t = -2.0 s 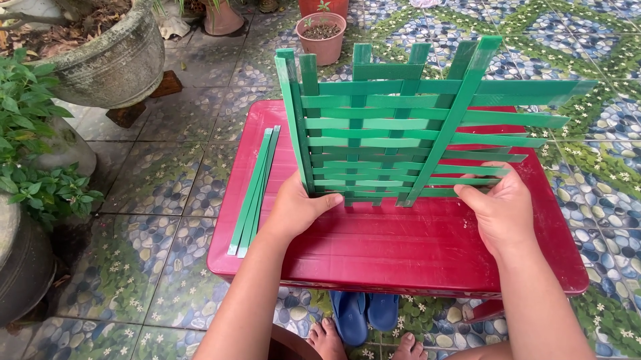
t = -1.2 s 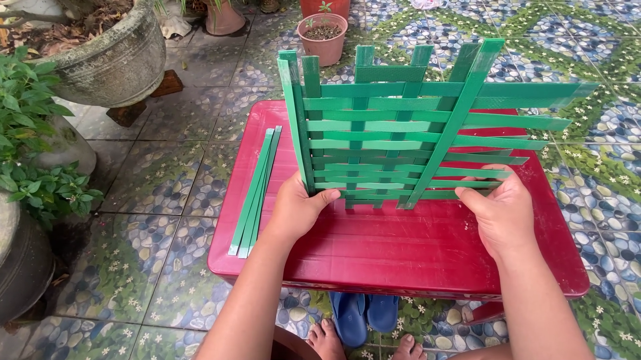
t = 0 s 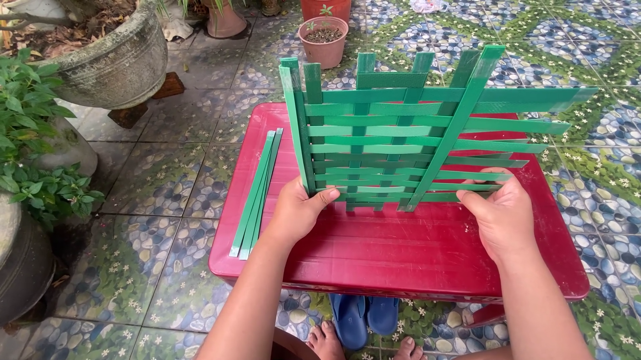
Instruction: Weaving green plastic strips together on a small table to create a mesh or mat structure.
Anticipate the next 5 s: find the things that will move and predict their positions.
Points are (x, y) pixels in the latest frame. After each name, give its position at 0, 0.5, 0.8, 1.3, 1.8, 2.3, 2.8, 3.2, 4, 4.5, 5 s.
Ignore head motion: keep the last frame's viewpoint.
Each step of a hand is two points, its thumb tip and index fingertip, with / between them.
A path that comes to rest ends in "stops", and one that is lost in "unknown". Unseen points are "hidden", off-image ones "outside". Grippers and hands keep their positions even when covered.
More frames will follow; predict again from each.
left hand: (335, 191)/(335, 186) (337, 193)/(336, 186) (337, 186)/(335, 176) (334, 186)/(337, 179) (333, 182)/(331, 169) (330, 181)/(332, 175) (332, 182)/(332, 175) (334, 184)/(333, 181) (335, 184)/(332, 175) (330, 177)/(331, 166) (331, 180)/(329, 164)
right hand: (458, 193)/(473, 176) (458, 194)/(473, 174) (455, 195)/(473, 171) (470, 189)/(475, 171) (474, 183)/(479, 177) (479, 181)/(481, 170) (483, 179)/(479, 169) (479, 181)/(479, 169) (499, 181)/(494, 174) (493, 174)/(492, 175) (489, 178)/(489, 168)

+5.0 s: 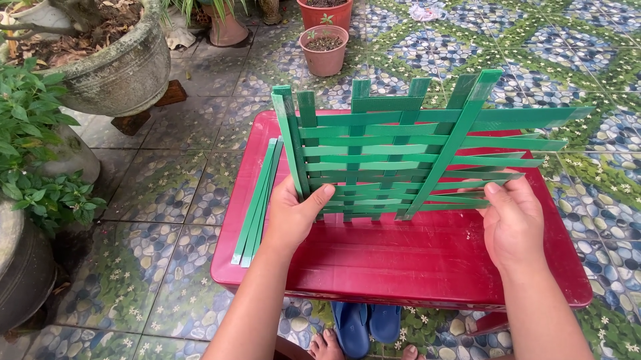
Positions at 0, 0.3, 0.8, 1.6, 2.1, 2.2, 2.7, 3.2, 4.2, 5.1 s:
left hand: (332, 188)/(330, 172) (332, 183)/(331, 168) (330, 184)/(331, 177) (329, 183)/(324, 161) (328, 179)/(330, 166) (329, 179)/(331, 167) (328, 179)/(332, 165) (329, 180)/(330, 165) (326, 174)/(328, 160) (321, 173)/(327, 156)
right hand: (490, 186)/(489, 176) (494, 181)/(496, 172) (495, 186)/(498, 177) (507, 195)/(501, 171) (503, 182)/(506, 170) (500, 181)/(504, 167) (500, 180)/(504, 179) (500, 181)/(506, 168) (511, 178)/(515, 166) (508, 174)/(511, 165)

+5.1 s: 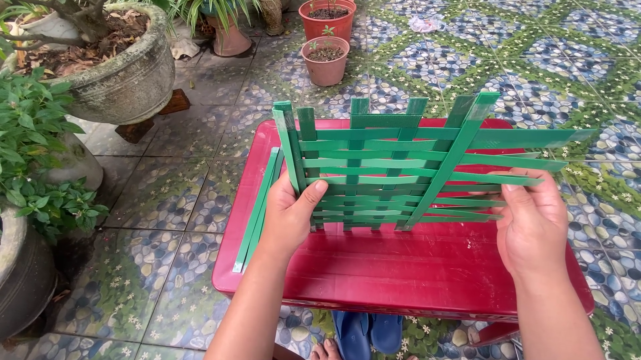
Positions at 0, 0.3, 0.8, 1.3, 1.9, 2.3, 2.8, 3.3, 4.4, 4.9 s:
left hand: (323, 184)/(329, 167) (330, 184)/(323, 169) (329, 178)/(319, 155) (323, 178)/(318, 162) (317, 172)/(321, 157) (317, 173)/(320, 156) (319, 172)/(320, 154) (320, 169)/(324, 154) (319, 161)/(322, 150) (318, 164)/(321, 147)
right hand: (507, 185)/(510, 176) (505, 188)/(507, 175) (506, 186)/(509, 176) (506, 188)/(509, 178) (509, 186)/(513, 174) (510, 187)/(513, 176) (501, 193)/(506, 169) (514, 181)/(520, 172) (527, 174)/(533, 162) (525, 174)/(529, 166)

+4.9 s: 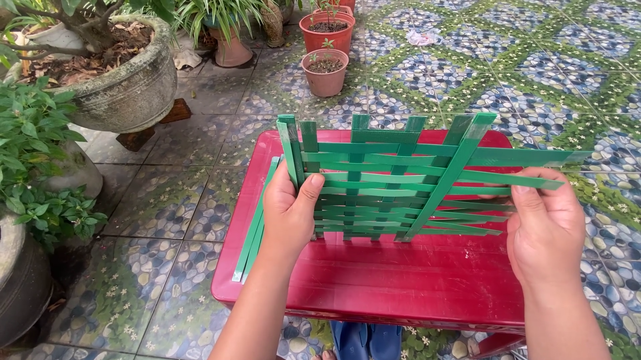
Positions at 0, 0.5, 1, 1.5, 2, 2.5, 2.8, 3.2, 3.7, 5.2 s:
left hand: (319, 174)/(322, 157) (318, 174)/(321, 160) (318, 172)/(317, 157) (325, 172)/(323, 163) (324, 171)/(322, 162) (321, 163)/(320, 153) (316, 162)/(318, 158) (316, 162)/(317, 154) (316, 157)/(311, 166) (316, 163)/(305, 177)
right hand: (519, 184)/(523, 177) (518, 184)/(521, 175) (539, 191)/(530, 170) (535, 178)/(532, 180) (528, 179)/(524, 163) (546, 170)/(538, 176) (541, 171)/(532, 177) (540, 175)/(537, 165) (569, 167)/(560, 166) (551, 167)/(547, 146)

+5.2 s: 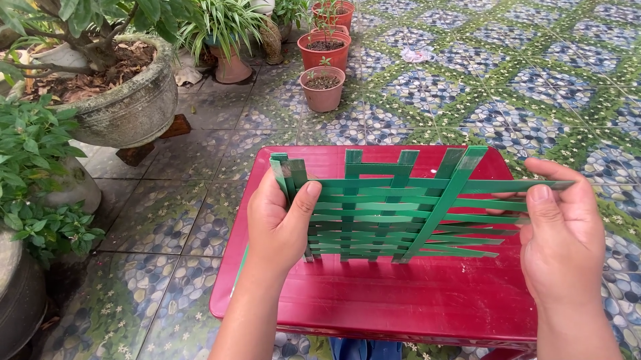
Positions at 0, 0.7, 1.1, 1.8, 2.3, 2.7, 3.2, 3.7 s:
green woven plastic strip mat: (384, 212) (384, 212) (383, 211) (388, 208) (389, 204) (390, 201) (387, 199) (387, 249)
left hand: (313, 183)/(302, 196) (312, 182)/(306, 193) (313, 180)/(305, 194) (332, 188)/(339, 171) (369, 202)/(384, 178) (360, 203)/(380, 177) (340, 201)/(328, 174) (327, 228)/(320, 213)
right hand: (536, 186)/(532, 165) (548, 188)/(539, 171) (543, 187)/(531, 182) (537, 192)/(541, 185) (534, 195)/(535, 187) (534, 193)/(535, 185) (528, 196)/(534, 176) (471, 224)/(485, 213)

